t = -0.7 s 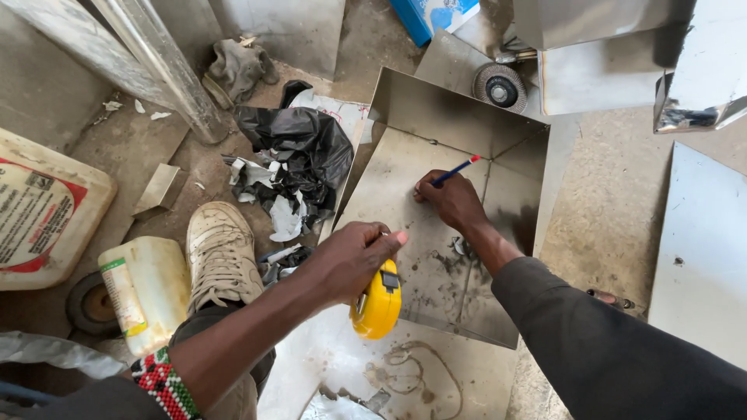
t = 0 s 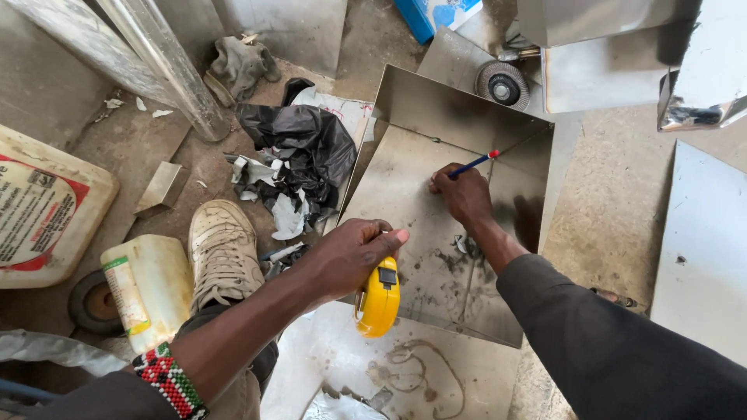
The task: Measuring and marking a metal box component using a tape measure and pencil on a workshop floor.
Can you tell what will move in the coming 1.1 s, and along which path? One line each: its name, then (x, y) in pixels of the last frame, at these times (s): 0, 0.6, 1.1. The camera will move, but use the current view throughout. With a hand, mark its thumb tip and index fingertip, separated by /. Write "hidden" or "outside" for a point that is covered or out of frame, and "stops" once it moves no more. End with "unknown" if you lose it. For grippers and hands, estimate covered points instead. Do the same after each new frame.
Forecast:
blue pencil with red end: (469, 166) (470, 165) (497, 165)
right hand: (436, 181)/(430, 186) (445, 181)/(438, 187) (448, 166)/(438, 169)

